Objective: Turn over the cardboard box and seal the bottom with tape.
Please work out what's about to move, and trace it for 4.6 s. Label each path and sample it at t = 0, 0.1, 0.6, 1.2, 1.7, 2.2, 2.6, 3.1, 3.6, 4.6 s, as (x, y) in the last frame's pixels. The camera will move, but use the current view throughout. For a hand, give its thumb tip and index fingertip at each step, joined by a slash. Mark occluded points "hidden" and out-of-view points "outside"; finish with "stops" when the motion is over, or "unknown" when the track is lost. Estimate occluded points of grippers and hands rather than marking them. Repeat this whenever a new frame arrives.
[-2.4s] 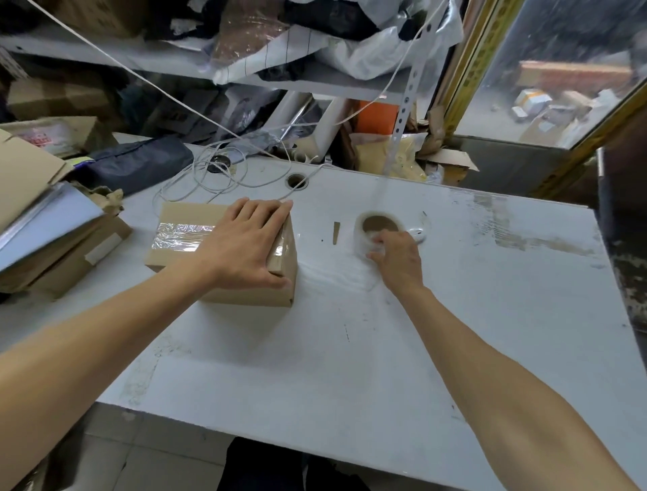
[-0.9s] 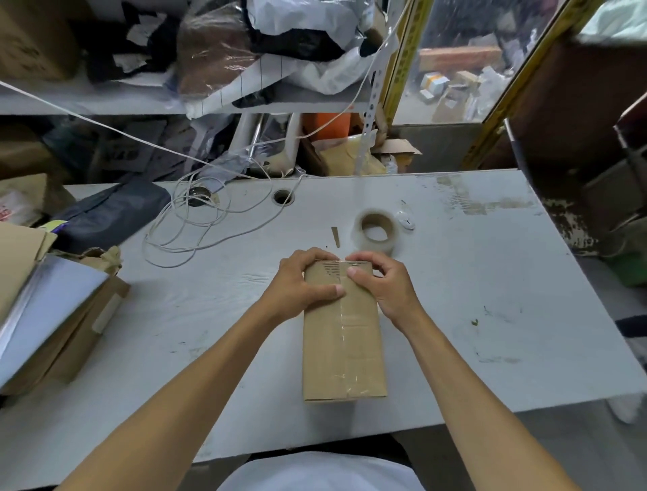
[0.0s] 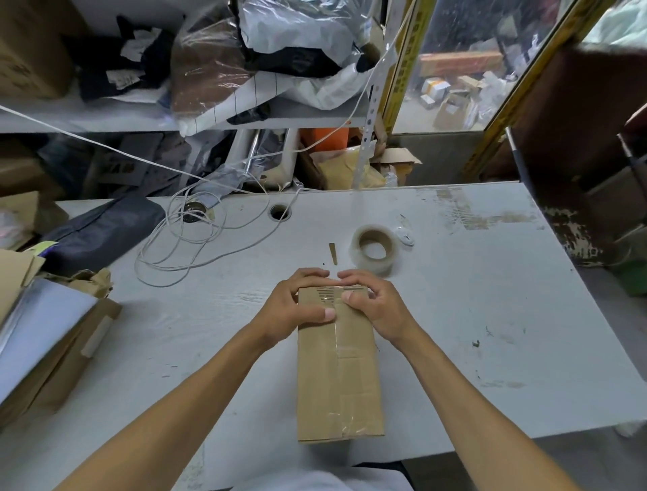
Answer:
brown cardboard box: (339, 362) (338, 362) (356, 325) stops
roll of clear tape: (374, 249) (374, 249) (374, 249) (371, 240) (356, 199) (367, 211) (401, 217) (409, 246) (396, 252) (394, 265)
left hand: (335, 315)/(339, 283) (334, 313)/(338, 287) (344, 277)/(343, 260) (332, 247)/(332, 240) (341, 210)/(333, 196) (340, 205)/(335, 202) (323, 215)/(316, 213) (300, 254)/(292, 252) (291, 260)/(284, 259) (303, 271)/(293, 277)
right hand: (344, 294)/(336, 284) (345, 293)/(335, 285) (347, 263)/(336, 265) (376, 253)/(364, 247) (353, 218)/(353, 217) (352, 217)/(364, 187) (381, 235)/(381, 202) (387, 260)/(392, 241) (372, 242)/(388, 249) (371, 251)/(377, 257)

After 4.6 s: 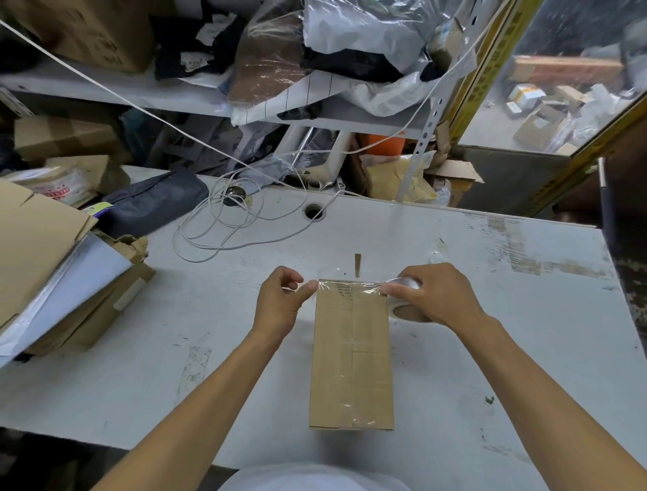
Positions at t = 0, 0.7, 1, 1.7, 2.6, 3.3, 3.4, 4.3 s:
roll of clear tape: (410, 299) (408, 305) (409, 305) (410, 442) stops
small white oval cutter: (440, 263) (440, 263) (440, 263) (443, 257) (449, 276) (429, 289) (424, 293) (410, 319)
left hand: (315, 282)/(303, 287) (331, 300)/(339, 286) stops
right hand: (385, 281)/(395, 284) (391, 287)/(392, 290) (418, 294)/(412, 297) (437, 257)/(443, 248) (446, 272)/(441, 265) (417, 288)/(424, 277) (416, 284)/(421, 281) (406, 314)/(412, 316)

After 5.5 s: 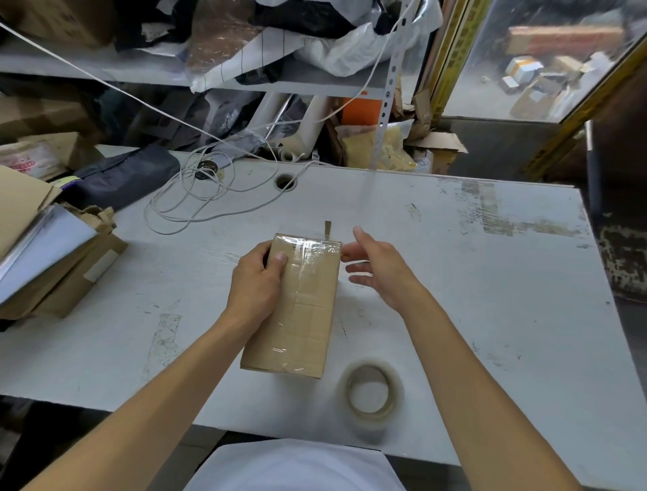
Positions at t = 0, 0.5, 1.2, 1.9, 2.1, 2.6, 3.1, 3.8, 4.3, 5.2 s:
brown cardboard box: (296, 306) (300, 305) (301, 307) (300, 307) (298, 314) (297, 316) (300, 321) (291, 365) (289, 355) (297, 352)
left hand: (279, 249)/(288, 241) (277, 249)/(286, 240) (284, 251)/(284, 233) (285, 252)/(289, 240) (293, 249)/(287, 248) (292, 242)/(283, 253) (290, 244)/(274, 250) (291, 277)/(289, 276) (295, 300)/(289, 283) (275, 270)/(292, 275)
right hand: (355, 230)/(340, 255) (336, 233)/(335, 237) (341, 243)/(338, 242) (337, 246)/(324, 241) (318, 245)/(315, 246) (319, 243)/(316, 250) (315, 244)/(322, 253) (310, 281)/(301, 286) (306, 282)/(301, 284) (320, 275)/(312, 282)

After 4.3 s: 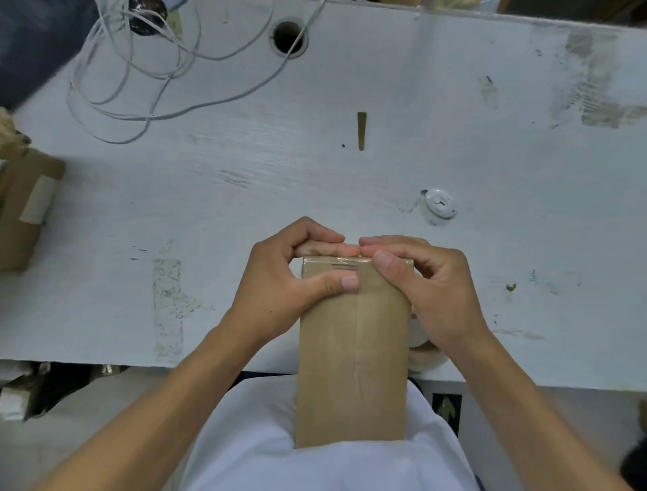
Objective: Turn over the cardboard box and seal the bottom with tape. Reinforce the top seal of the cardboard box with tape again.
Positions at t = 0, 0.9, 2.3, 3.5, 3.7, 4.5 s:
brown cardboard box: (354, 349) (355, 331) (316, 236) (343, 267) (341, 281) (341, 281)
roll of clear tape: (426, 346) (426, 346) (426, 346) (426, 346) (421, 348) (458, 405)
left hand: (360, 284)/(340, 247) (312, 220)/(336, 226) (290, 250)/(248, 155) (345, 315)/(256, 234) (334, 364)/(267, 295) (447, 477)/(427, 397)
right hand: (373, 255)/(362, 251) (383, 229)/(371, 239) (357, 203)/(403, 163) (436, 315)/(430, 313) (431, 364)/(421, 345) (469, 472)/(463, 442)

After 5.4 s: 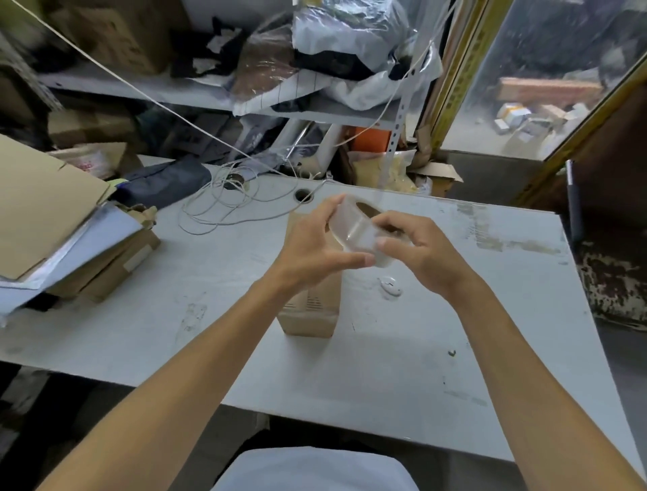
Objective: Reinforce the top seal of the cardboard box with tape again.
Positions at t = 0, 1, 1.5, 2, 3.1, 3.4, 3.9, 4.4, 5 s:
roll of clear tape: (362, 230) (335, 222) (325, 215) (315, 219) (334, 227) (335, 224) (338, 210) (368, 200) (373, 207)
left hand: (377, 260)/(352, 200) (338, 218)/(326, 179) (316, 224)/(316, 190) (297, 209)/(315, 209) (320, 204)/(321, 207) (316, 201)/(318, 206) (321, 198)/(311, 198) (288, 179)/(278, 175) (274, 203)/(262, 200)
right hand: (374, 241)/(363, 236) (325, 214)/(329, 218) (340, 228)/(330, 213) (345, 237)/(327, 219) (328, 214)/(333, 213) (324, 212)/(336, 212) (323, 204)/(347, 213) (349, 193)/(375, 203) (355, 203)/(386, 218)

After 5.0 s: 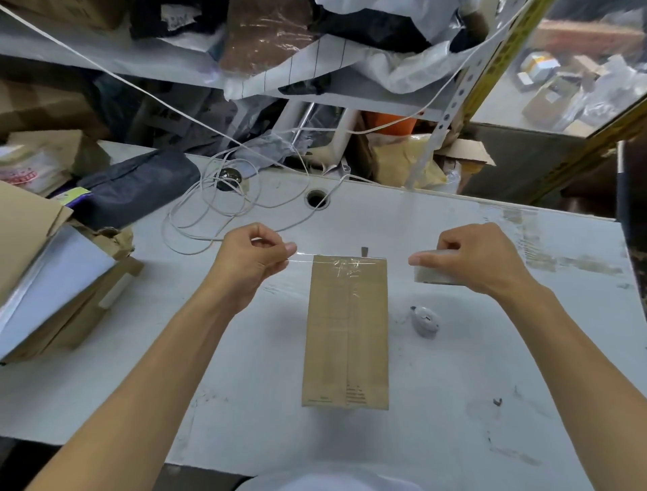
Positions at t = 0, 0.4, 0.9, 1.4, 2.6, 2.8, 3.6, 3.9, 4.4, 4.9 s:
brown cardboard box: (347, 331) (347, 331) (347, 331) (347, 331) (331, 325) (332, 328) (332, 329) (328, 326) (327, 322) (336, 322)
roll of clear tape: (440, 269) (434, 275) (408, 292) (409, 291) (432, 302) (432, 302) (432, 302) (432, 302) (432, 302) hidden
small white oval cutter: (425, 320) (425, 320) (425, 320) (425, 320) (434, 310) (472, 273) (426, 313) (442, 293) (463, 323) (476, 343)
left hand: (294, 245)/(278, 244) (299, 251)/(286, 250) (309, 262)/(304, 264) (311, 261)/(307, 261) (328, 276)/(344, 276) (330, 276)/(345, 273) (330, 276)/(342, 266) (326, 277)/(330, 264) (326, 278)/(330, 267) (324, 278)/(331, 271)
right hand: (409, 253)/(443, 265) (407, 257)/(438, 273) (384, 270)/(413, 288) (385, 272)/(400, 279) (434, 308)/(441, 311) (477, 255)/(479, 261) (412, 303)/(410, 305) (434, 283)/(432, 279) (461, 312)/(466, 316) (391, 280)/(390, 280)

